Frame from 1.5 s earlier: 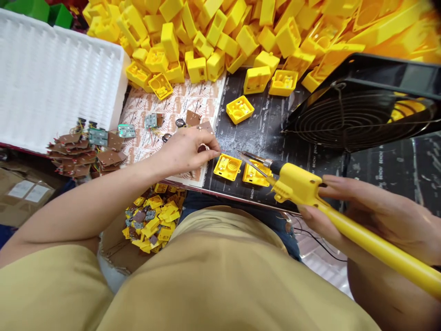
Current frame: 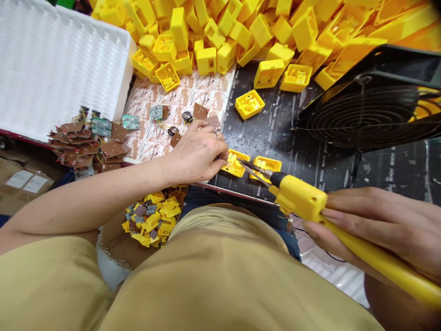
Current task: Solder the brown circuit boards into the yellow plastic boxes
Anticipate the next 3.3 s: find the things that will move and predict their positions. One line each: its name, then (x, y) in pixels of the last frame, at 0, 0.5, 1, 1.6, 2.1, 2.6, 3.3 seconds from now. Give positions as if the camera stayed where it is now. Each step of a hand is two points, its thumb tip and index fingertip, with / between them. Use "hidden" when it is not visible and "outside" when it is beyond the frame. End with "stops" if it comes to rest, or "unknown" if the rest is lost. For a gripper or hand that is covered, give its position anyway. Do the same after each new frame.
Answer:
yellow soldering gun: (310, 204) (319, 181) (326, 162) (284, 151) (300, 146) (265, 151) (271, 152)
yellow plastic box: (235, 163) (235, 163) (237, 173) hidden hidden hidden hidden
yellow plastic box: (265, 169) (265, 169) (265, 169) (249, 166) (253, 163) (234, 168) (235, 169)
brown and green circuit board with wires: (176, 139) (176, 139) (176, 139) (176, 139) (181, 143) (186, 147) hidden
brown and green circuit board with wires: (207, 118) (207, 118) (207, 118) (212, 122) outside (204, 114) (204, 114)
left hand: (222, 159)/(218, 164) (222, 159)/(219, 161) (233, 181)/(248, 169) (217, 129)/(214, 116) (193, 18)/(210, 10) (192, 149)/(192, 145) (209, 154)/(208, 157)

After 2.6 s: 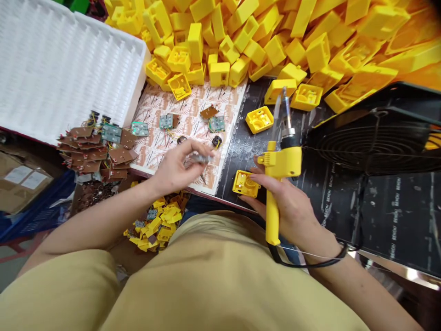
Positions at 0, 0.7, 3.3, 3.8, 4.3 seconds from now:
yellow soldering gun: (279, 170) (285, 171) (310, 225) (317, 228) (369, 210)
left hand: (204, 161)/(205, 157) (220, 166)/(217, 168) (233, 171)/(229, 172) (233, 171)/(229, 172) (235, 169)/(233, 168)
right hand: (247, 195)/(252, 178) (249, 199)/(256, 181) (307, 238)/(315, 230) (307, 243)/(319, 245) (433, 237)/(396, 189)

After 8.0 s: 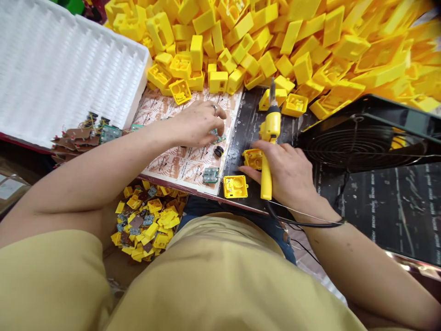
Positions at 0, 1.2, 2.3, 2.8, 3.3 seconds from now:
yellow soldering gun: (270, 138) (319, 204) (323, 201) (324, 198) (331, 194)
left hand: (216, 137)/(219, 137) (239, 159)/(235, 164) (242, 155)/(239, 156) (232, 154)/(230, 153) (244, 150)/(243, 155)
right hand: (245, 167)/(256, 148) (308, 217)/(328, 202) (322, 218)/(323, 210) (326, 210)/(326, 190) (323, 205)/(355, 175)

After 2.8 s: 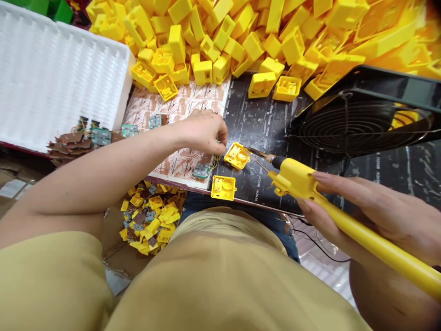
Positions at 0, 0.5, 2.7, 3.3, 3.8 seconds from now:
yellow soldering gun: (303, 186) (311, 181) (335, 140) (255, 113) (291, 139)
yellow plastic box: (237, 155) (237, 156) (236, 165) stops
yellow plastic box: (262, 85) (262, 85) (262, 85) (244, 136) (245, 154)
left hand: (218, 147)/(218, 146) (229, 142)/(230, 147) (210, 121)/(217, 117) (210, 120)/(216, 122) (206, 136)/(216, 138)
right hand: (305, 198)/(305, 177) (307, 193)/(332, 159) (293, 166)/(284, 158) (239, 145)/(238, 127) (260, 167)/(261, 151)

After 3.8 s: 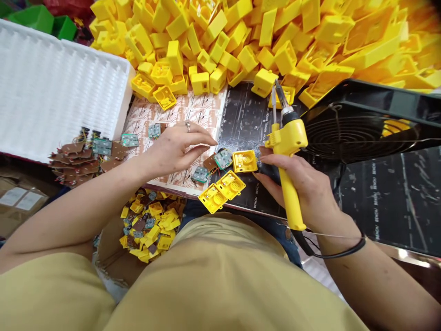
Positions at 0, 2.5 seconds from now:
yellow soldering gun: (288, 149) (327, 206)
yellow plastic box: (245, 161) (254, 159)
left hand: (205, 145)/(215, 147) (239, 163)/(237, 166)
right hand: (259, 175)/(259, 161) (317, 224)/(339, 212)

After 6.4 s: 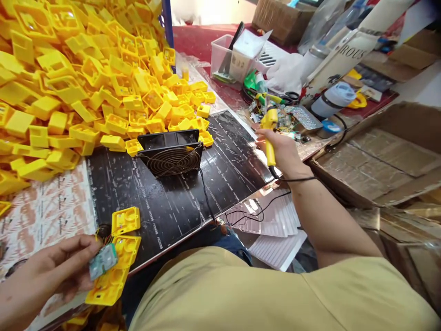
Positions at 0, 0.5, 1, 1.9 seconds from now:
yellow soldering gun: (269, 129) (239, 152) (171, 203) (114, 239)
yellow plastic box: (107, 287) (106, 290) (101, 296) (91, 307)
yellow plastic box: (124, 252) (130, 248) (117, 267) (118, 262)
brown and green circuit board with wires: (103, 262) (118, 263) (112, 268) (98, 280)
left hand: (98, 245)/(106, 250) (103, 257)/(98, 268) (100, 269)/(114, 255) (71, 274)/(77, 270)

